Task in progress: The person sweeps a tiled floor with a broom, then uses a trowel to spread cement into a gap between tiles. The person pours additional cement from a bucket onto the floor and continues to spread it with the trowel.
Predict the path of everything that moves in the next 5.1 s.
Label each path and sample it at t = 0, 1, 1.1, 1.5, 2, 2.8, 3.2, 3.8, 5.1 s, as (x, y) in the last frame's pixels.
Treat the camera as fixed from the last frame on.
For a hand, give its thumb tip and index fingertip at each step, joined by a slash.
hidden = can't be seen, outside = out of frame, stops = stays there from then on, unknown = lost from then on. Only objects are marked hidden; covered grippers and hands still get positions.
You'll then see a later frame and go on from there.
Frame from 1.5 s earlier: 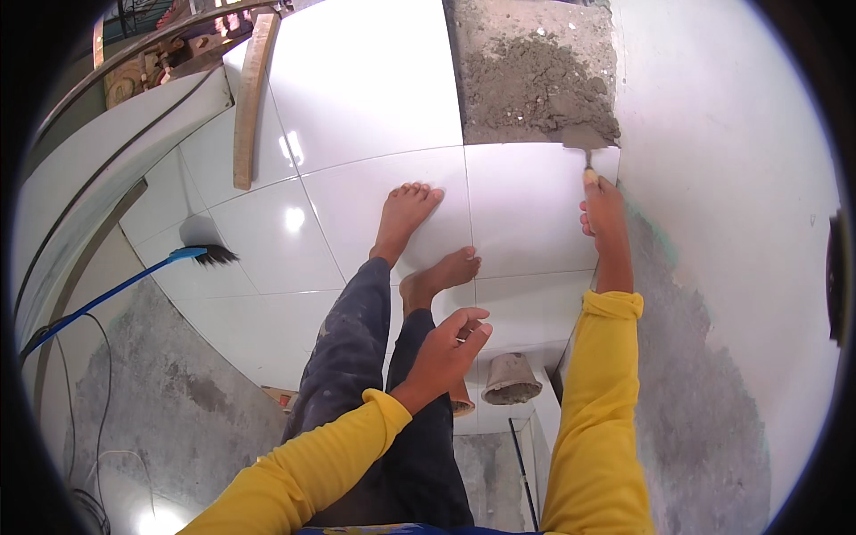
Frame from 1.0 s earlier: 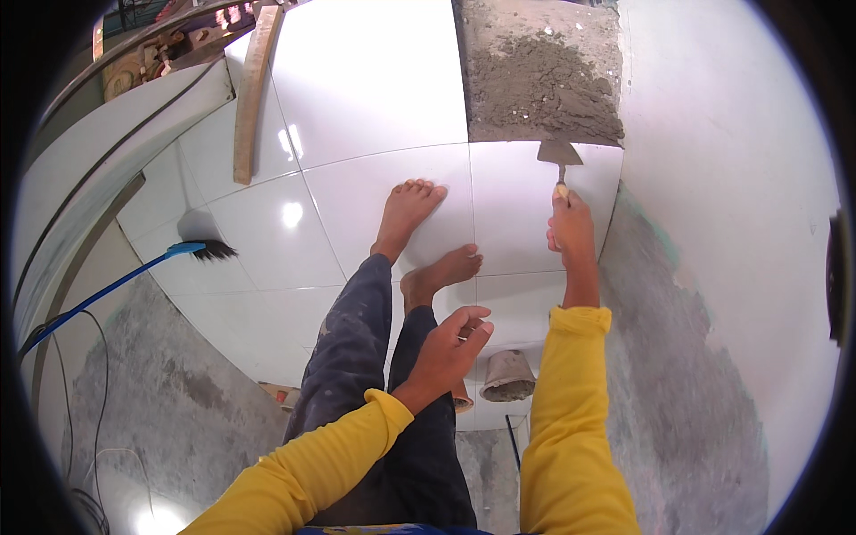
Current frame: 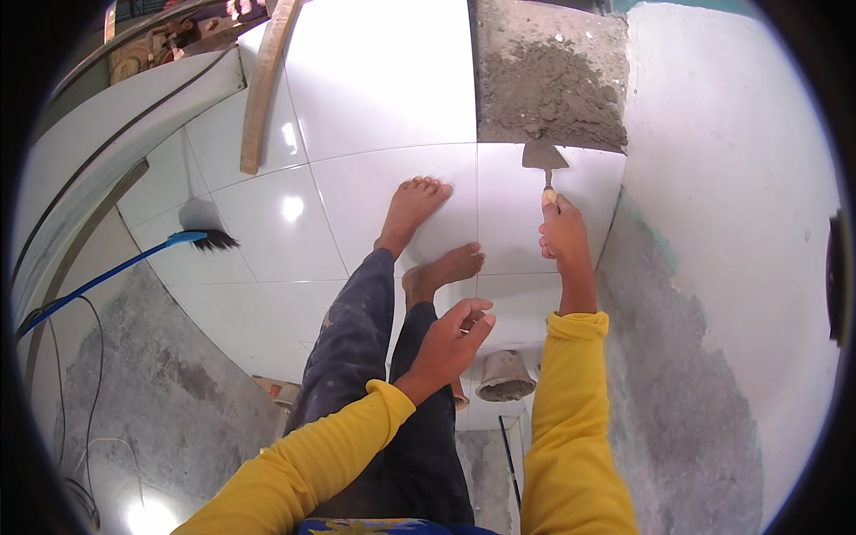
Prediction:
metal trowel with wooden handle: (546, 166) (520, 164) (513, 165) (506, 152) (525, 159) (535, 142) (502, 142) (576, 127) (583, 94)
left hand: (491, 321)/(489, 308) (486, 321)/(485, 307) (485, 319)/(484, 306) (485, 316)/(485, 303) (485, 319)/(484, 306) (481, 314)/(481, 302) (480, 315)/(479, 304) (494, 327)/(493, 315) outside
right hand: (548, 198)/(545, 203) (529, 199)/(524, 203) (520, 193)/(516, 202) (516, 179)/(508, 190) (536, 189)/(533, 201) (535, 176)/(529, 184) (515, 177)/(531, 169) (566, 157)/(575, 159) (564, 122)/(564, 125)

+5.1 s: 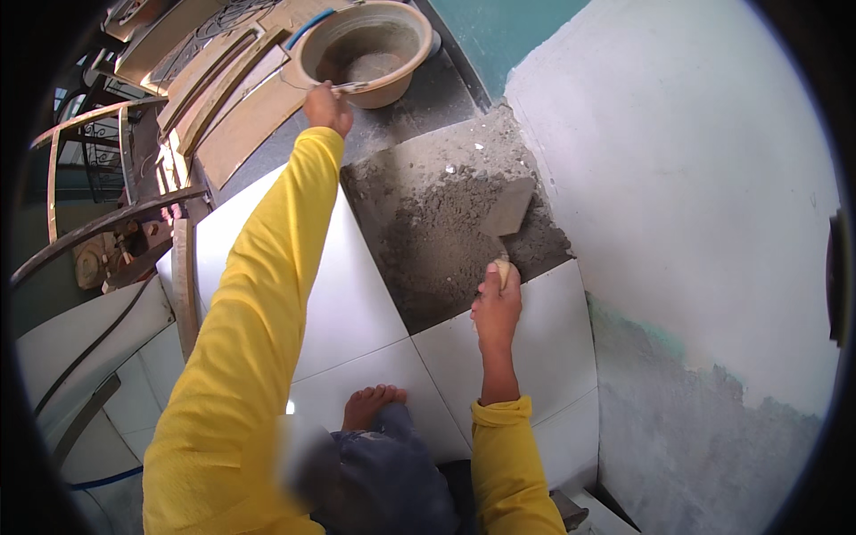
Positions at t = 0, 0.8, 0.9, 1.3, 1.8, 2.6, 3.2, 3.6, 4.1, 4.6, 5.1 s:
metal trowel with wooden handle: (506, 225) (534, 264) (515, 275) (451, 285) (469, 269) (507, 318) (534, 291) (545, 248) (543, 299) (502, 296) (485, 288)
left hand: (332, 81)/(335, 79) (398, 425)/(404, 411) (400, 422)/(403, 407) (400, 413)/(404, 402) (400, 410)/(403, 399) (486, 217)/(478, 208) (468, 150)/(467, 147) (496, 162)/(499, 154) (497, 210)/(504, 205) (473, 227)/(481, 222) (453, 222)/(459, 212)
right hand: (498, 270)/(500, 270) (507, 294)/(515, 293) (496, 304)/(505, 303) (447, 321)/(461, 314) (461, 310)/(476, 298) (486, 364)/(488, 349) (510, 338)/(515, 323) (526, 294)/(531, 282) (521, 344)/(527, 333) (491, 350)/(498, 332) (484, 328)/(489, 313)

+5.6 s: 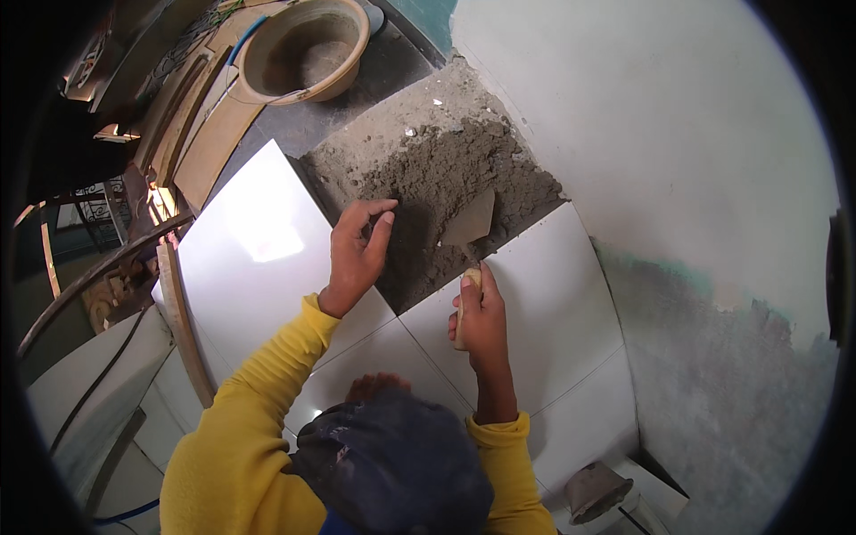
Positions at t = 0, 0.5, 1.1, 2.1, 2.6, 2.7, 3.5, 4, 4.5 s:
metal trowel with wooden handle: (469, 234) (445, 227) hidden outside outside outside hidden (565, 182) (514, 200)
orange bucket with yellow handle: hidden outside outside outside outside hidden hidden (382, 132) (430, 143)
left hand: (386, 217)/(390, 205) (331, 190)/(333, 196) (363, 262)/(375, 239) outside outside outside (345, 421)/(358, 420) (260, 69)/(272, 73) (394, 93)/(384, 69)
right hand: (468, 286)/(477, 272) (429, 284)/(453, 256) outside outside outside outside unknown

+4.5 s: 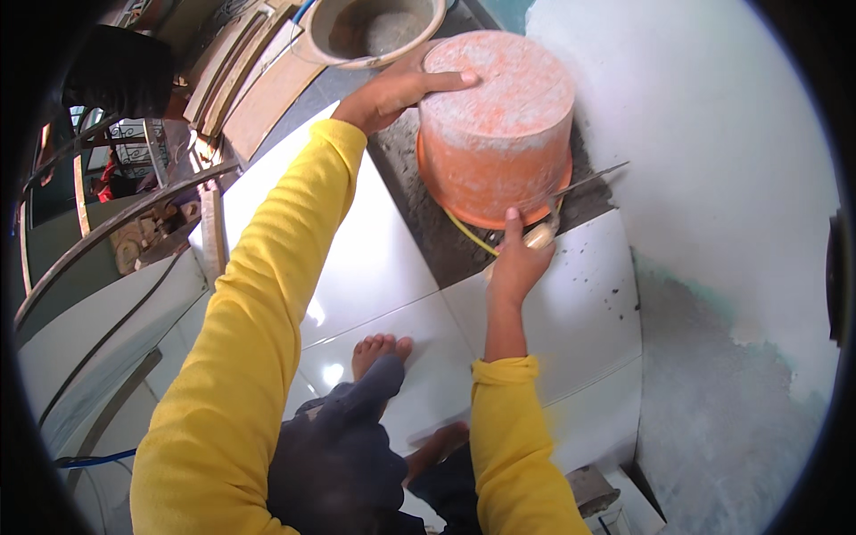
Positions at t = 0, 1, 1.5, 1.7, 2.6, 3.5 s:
metal trowel with wooden handle: (568, 198) (635, 223) hidden (207, 19) (506, 106) (516, 80)
orange bucket with yellow handle: (496, 130) (524, 111) (499, 42) (506, 46) (438, 27) (475, 61)
left hand: (475, 80)/(462, 53) (384, 60)/(392, 15) (378, 235)/(367, 132) (398, 191)/(369, 123) (364, 128)/(347, 110) (360, 168)/(355, 129)
right hand: (511, 207)/(530, 226) (569, 233)/(579, 241) (315, 68)/(359, 34) (207, 156)/(260, 88) (497, 213)/(513, 183) (508, 128)/(520, 81)

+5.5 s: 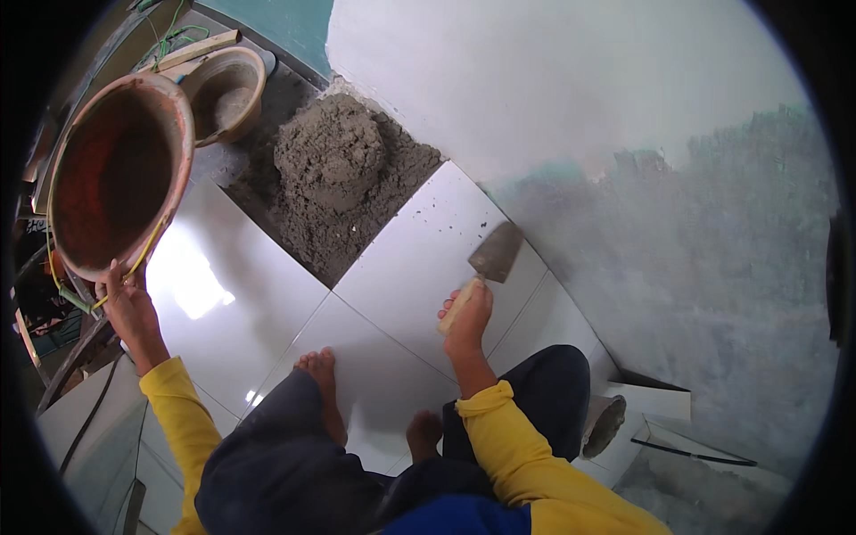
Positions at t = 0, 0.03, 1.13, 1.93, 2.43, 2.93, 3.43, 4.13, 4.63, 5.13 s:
metal trowel with wooden handle: (487, 265) (497, 276) (443, 204) (430, 210) (420, 206) (432, 217) (405, 195) (422, 193) (447, 188) (438, 186)
orange bucket with yellow handle: (120, 177) (119, 180) (135, 207) (182, 398) (180, 501) (175, 484) stops
left hand: (113, 265)/(112, 270) (113, 269)/(111, 273) (131, 299)/(130, 309) (220, 460)/(218, 458) (216, 513)/(214, 508) (221, 475)/(228, 460) (316, 527)/(322, 522) outside/(231, 500) outside outside
right hand: (470, 278)/(460, 278) (481, 282)/(471, 282) (429, 222)/(422, 225) (433, 243)/(433, 246) (416, 248)/(417, 247) (430, 257)/(431, 258) (399, 225)/(409, 233) (419, 231)/(426, 237) (438, 229)/(443, 233) (430, 228)/(436, 232)

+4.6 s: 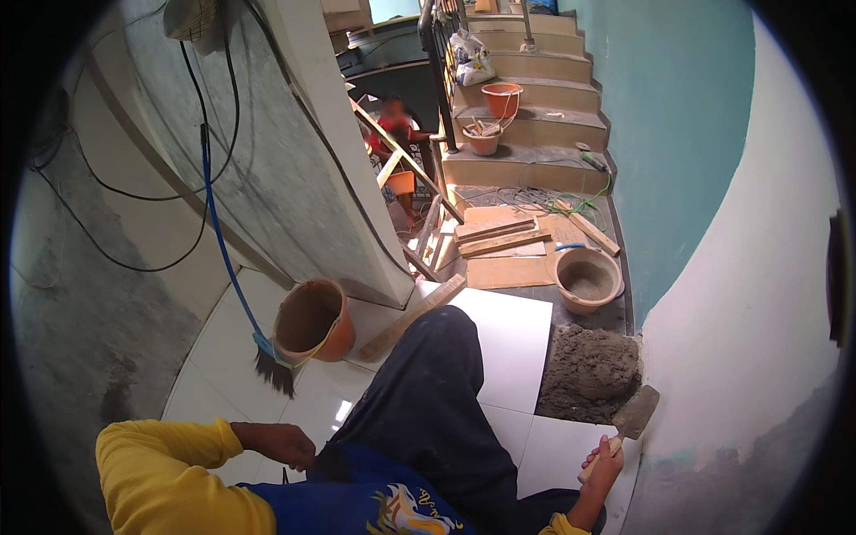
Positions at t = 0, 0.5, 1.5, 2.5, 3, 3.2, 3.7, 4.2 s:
metal trowel with wooden handle: (629, 423) (627, 417) (625, 424) (627, 421) (633, 420) (630, 422) (626, 415) (637, 406)
left hand: (313, 466)/(312, 463) (306, 491)/(308, 490) (301, 488)/(305, 495) (292, 485)/(300, 485) (288, 490)/(301, 491) (286, 496)/(298, 497) (293, 493)/(304, 494) (294, 493)/(294, 497)

